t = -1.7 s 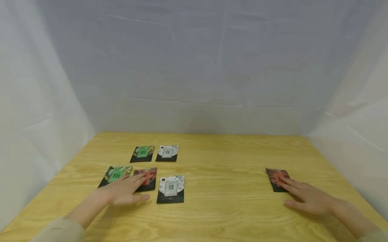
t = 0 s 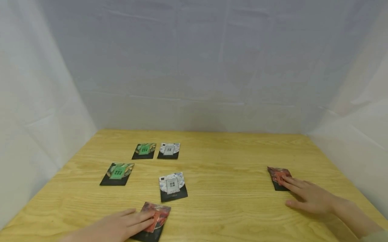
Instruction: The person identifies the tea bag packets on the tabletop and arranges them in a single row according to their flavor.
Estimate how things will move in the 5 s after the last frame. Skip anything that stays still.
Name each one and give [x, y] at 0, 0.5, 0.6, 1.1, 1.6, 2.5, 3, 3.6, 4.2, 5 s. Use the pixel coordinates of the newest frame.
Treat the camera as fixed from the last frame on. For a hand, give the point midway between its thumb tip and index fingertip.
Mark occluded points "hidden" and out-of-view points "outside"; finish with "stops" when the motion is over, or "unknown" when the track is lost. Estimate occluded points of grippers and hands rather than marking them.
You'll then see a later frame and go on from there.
red and black tea packet: [151, 221] [174, 221] [178, 220] [198, 208] [207, 200] [232, 186] [246, 182] [256, 181] stops
left hand: [144, 232] [165, 229] [169, 228] [192, 213] [200, 209] [228, 195] [242, 191] [251, 190] [238, 177] [186, 170]

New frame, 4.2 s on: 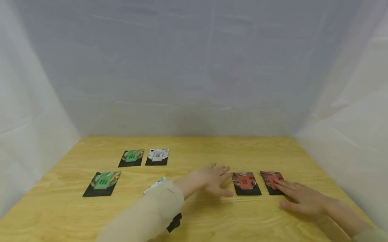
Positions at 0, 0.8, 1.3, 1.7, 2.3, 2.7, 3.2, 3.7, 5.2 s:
white and black tea packet: [161, 191] [161, 191] [161, 191] [163, 193] [165, 193] [173, 189] [187, 186] [203, 184] [213, 184]
left hand: [227, 181] [175, 176] [160, 192] [161, 201] [162, 203] [168, 200] [182, 196] [197, 194] [207, 192]

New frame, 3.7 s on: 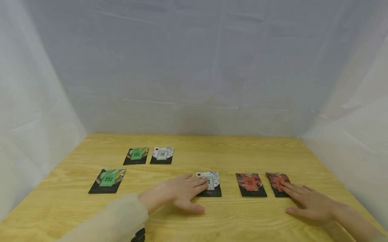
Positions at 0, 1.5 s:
white and black tea packet: [208, 184] [218, 184]
left hand: [202, 194] [212, 193]

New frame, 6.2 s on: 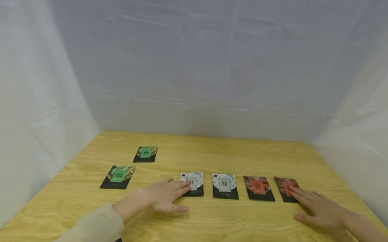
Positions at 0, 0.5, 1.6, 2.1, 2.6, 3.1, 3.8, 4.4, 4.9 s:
green and black tea packet: [118, 177] [118, 177] [118, 177] [118, 177] [121, 177] [133, 180] [154, 181] stops

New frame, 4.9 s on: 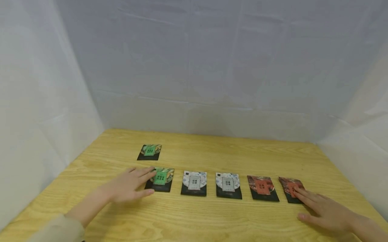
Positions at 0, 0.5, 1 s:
left hand: [152, 178] [144, 157] [152, 152]

